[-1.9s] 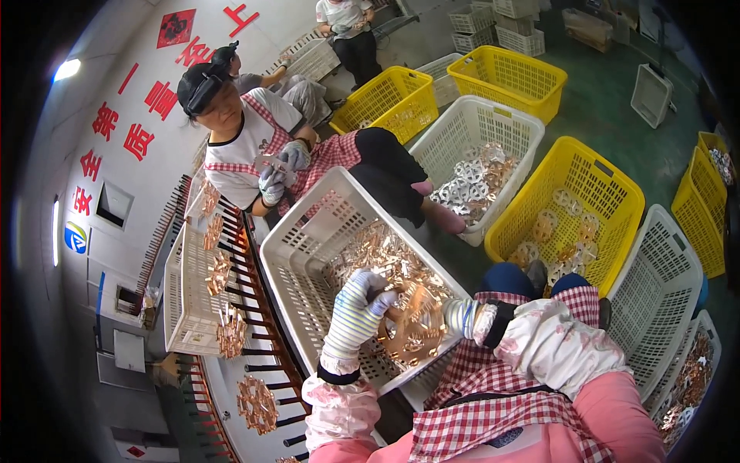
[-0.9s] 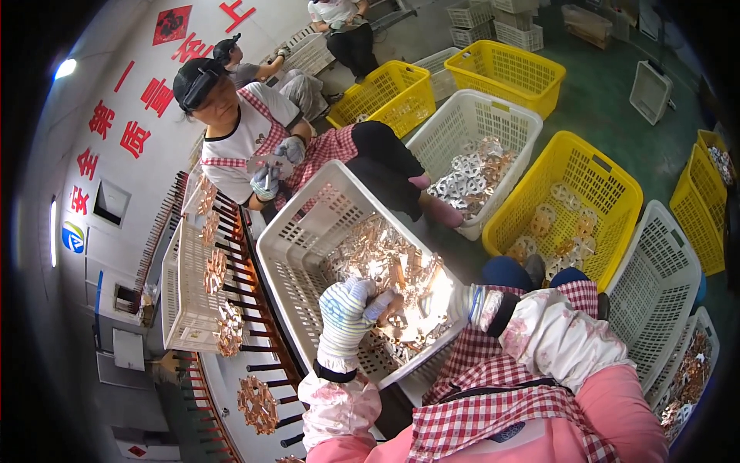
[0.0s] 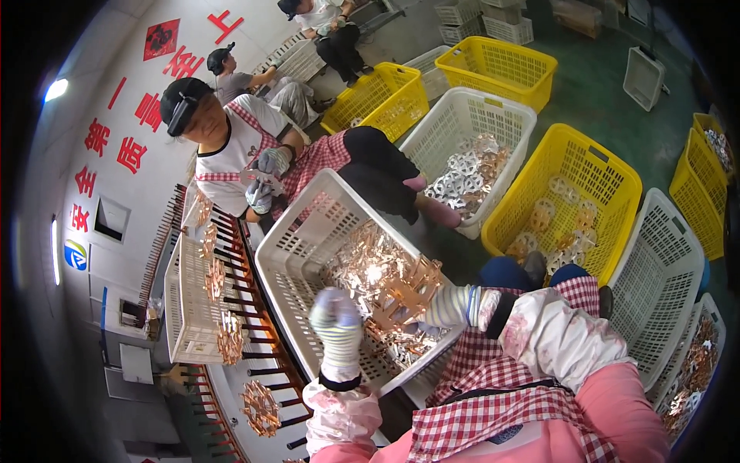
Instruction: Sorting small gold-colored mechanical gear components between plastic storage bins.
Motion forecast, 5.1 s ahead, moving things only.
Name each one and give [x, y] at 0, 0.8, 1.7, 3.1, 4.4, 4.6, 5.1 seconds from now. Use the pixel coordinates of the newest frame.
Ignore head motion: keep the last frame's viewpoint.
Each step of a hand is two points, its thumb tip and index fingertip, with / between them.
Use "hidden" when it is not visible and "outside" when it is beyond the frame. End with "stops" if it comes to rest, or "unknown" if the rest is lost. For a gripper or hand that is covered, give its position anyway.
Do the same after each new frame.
round copper-colored wheel fixture with clips: [408, 294] [408, 316] [411, 327] [419, 324] hidden hidden hidden
round copper-colored wheel fixture with clips: hidden hidden [213, 262] [213, 262] [214, 356] [250, 284] [352, 280]
left hand: [340, 293]/[343, 295] [391, 294]/[390, 285] [393, 291]/[391, 289] [396, 303]/[396, 292] [222, 348]/[230, 332] [257, 303]/[268, 299] [329, 279]/[345, 280]
right hand: [399, 314]/[394, 307] [418, 332]/[410, 319] [417, 330]/[412, 321] [420, 329]/[413, 321] [501, 226]/[486, 225] [428, 264]/[414, 231] [409, 278]/[386, 260]

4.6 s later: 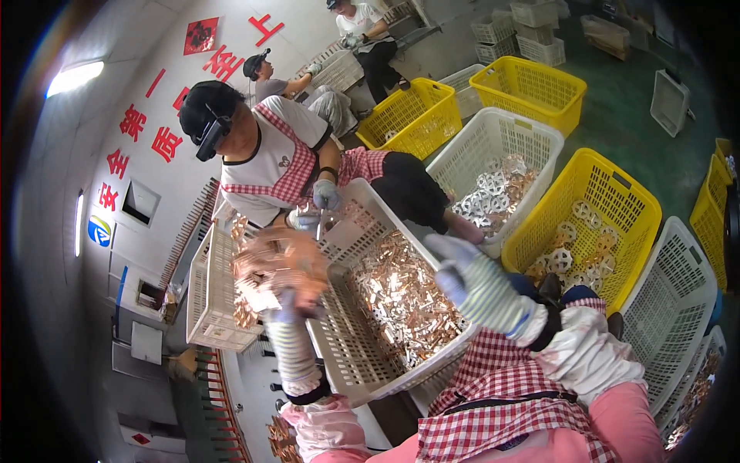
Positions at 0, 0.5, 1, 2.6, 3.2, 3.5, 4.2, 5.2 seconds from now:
round copper-colored wheel fixture with clips: [281, 272] [372, 278] [357, 271] [373, 286] [347, 289] [377, 285] [373, 289] [368, 285]
left hand: [282, 293]/[292, 291] [351, 279]/[367, 281] [319, 276]/[340, 258] [346, 309]/[357, 301] [335, 299]/[345, 290] [351, 296]/[379, 283] [356, 290]/[377, 273] [381, 292]/[394, 264]
right hand: [443, 272]/[433, 240] [425, 284]/[407, 266] [401, 292]/[395, 272] [382, 333]/[385, 319] [387, 327]/[392, 326] [405, 301]/[404, 297] [391, 310]/[403, 304] [408, 292]/[416, 293]

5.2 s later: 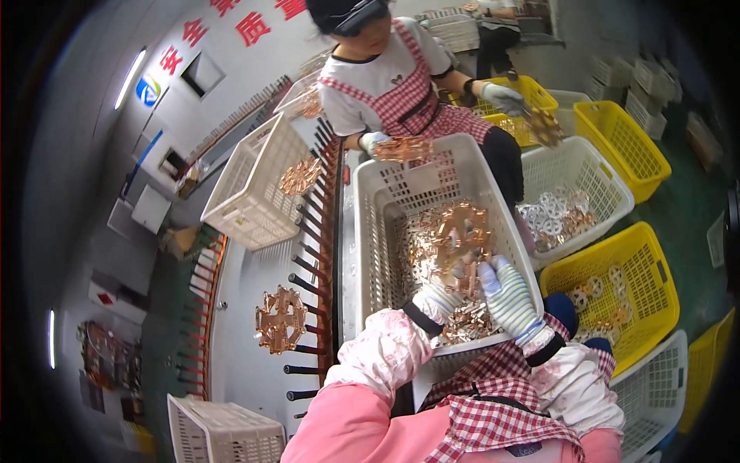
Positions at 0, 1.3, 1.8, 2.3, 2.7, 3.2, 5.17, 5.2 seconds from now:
round copper-colored wheel fixture with clips: [461, 241] [441, 231] [441, 242] [445, 249] [447, 246] [453, 251] [450, 262] [448, 263]
left hand: [450, 254]/[469, 232] [441, 230]/[454, 222] [437, 228]/[467, 222] [445, 243]/[474, 231] [458, 246]/[476, 239] [462, 261]/[479, 234] [432, 261]/[446, 242] [438, 265]/[447, 241]
right hand: [481, 267]/[484, 270] [439, 249]/[434, 233] [459, 277]/[462, 261] [446, 287]/[461, 282] [444, 291]/[462, 283] [450, 301]/[457, 295] [484, 261]/[489, 258] [485, 262]/[489, 258]

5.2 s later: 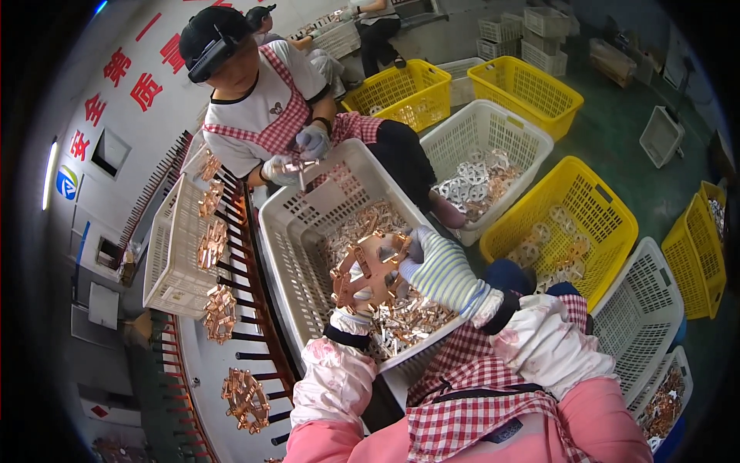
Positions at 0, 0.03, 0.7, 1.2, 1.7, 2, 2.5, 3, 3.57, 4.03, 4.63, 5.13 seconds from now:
round copper-colored wheel fixture with clips: [372, 272] [370, 274] [345, 267] [365, 275] [358, 268] [362, 279] [342, 255] [375, 267] [324, 256] [434, 250] hidden hidden
round copper-colored wheel fixture with clips: hidden hidden hidden hidden hidden hidden hidden [183, 239] [183, 239] [183, 239] [216, 307] [464, 252]
left hand: [358, 275]/[366, 251] [364, 277]/[365, 251] [337, 270]/[345, 242] [361, 260]/[371, 241] [357, 254]/[370, 240] [363, 261]/[380, 253] [338, 253]/[360, 238] [364, 248]/[381, 240] [316, 243]/[335, 221] [331, 236]/[375, 220] [219, 299]/[228, 287] [379, 262]/[391, 263]
right hand: [400, 261]/[404, 256] [402, 262]/[405, 256] [381, 265]/[398, 252] [391, 237]/[393, 254] [370, 270]/[390, 256] [367, 262]/[370, 260] [382, 296]/[393, 286] [355, 300]/[364, 295] [368, 332]/[381, 330] [433, 242]/[422, 258] [454, 241]/[433, 250] [425, 262]/[405, 249]

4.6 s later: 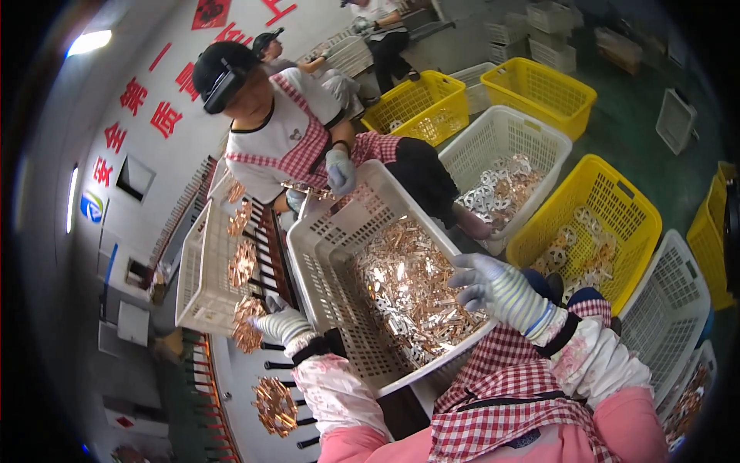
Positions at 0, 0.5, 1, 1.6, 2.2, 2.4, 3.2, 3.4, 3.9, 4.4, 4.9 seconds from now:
round copper-colored wheel fixture with clips: [247, 324] [467, 276] [449, 292] [444, 293] [452, 310] [450, 300] [463, 309] [449, 309] [446, 312] [455, 298] [462, 303]
left hand: [250, 316]/[258, 305] [403, 279]/[416, 279] [412, 272]/[402, 266] [385, 277]/[377, 281] [415, 281]/[414, 276] [388, 274]/[378, 279] [420, 288]/[419, 275] [399, 282]/[393, 284] [408, 279]/[398, 283] [405, 275]/[406, 262] [410, 286]/[408, 273]
right hand: [474, 255]/[455, 264] [448, 276]/[428, 265] [438, 326]/[428, 292] [416, 312]/[420, 303] [431, 315]/[429, 308] [435, 327]/[439, 309] [436, 328]/[434, 316] [429, 328]/[427, 324] [430, 323]/[425, 313] [436, 332]/[442, 316] [425, 321]/[418, 299]

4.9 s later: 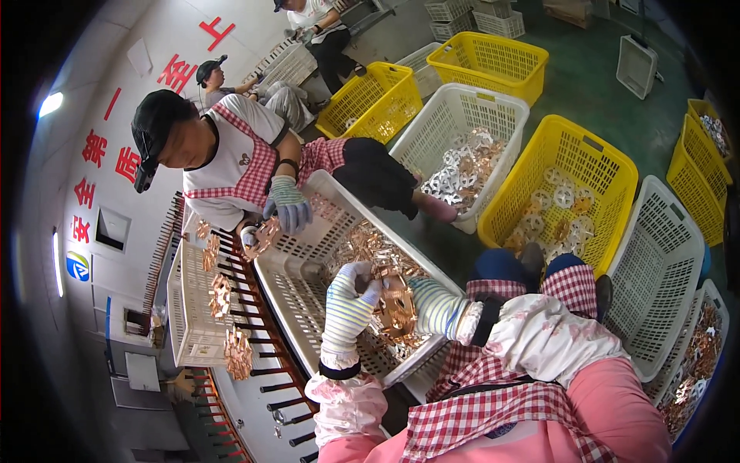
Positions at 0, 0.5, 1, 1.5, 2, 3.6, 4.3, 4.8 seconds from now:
round copper-colored wheel fixture with clips: [394, 309] [395, 308] [397, 302] [402, 310] [399, 317] [402, 301] [396, 282] [421, 269]
left hand: [377, 286]/[373, 274] [376, 284]/[377, 267] [351, 280]/[343, 282] [400, 297]/[399, 275] [391, 302]/[389, 291] [380, 292]/[369, 290] [363, 276]/[357, 256] [378, 267]/[388, 267]
right hand: [401, 317]/[390, 296] [412, 317]/[401, 298] [412, 320]/[405, 309] [394, 318]/[403, 309] [410, 321]/[415, 315] [422, 310]/[416, 304] [374, 289]/[363, 278] [410, 282]/[397, 274]

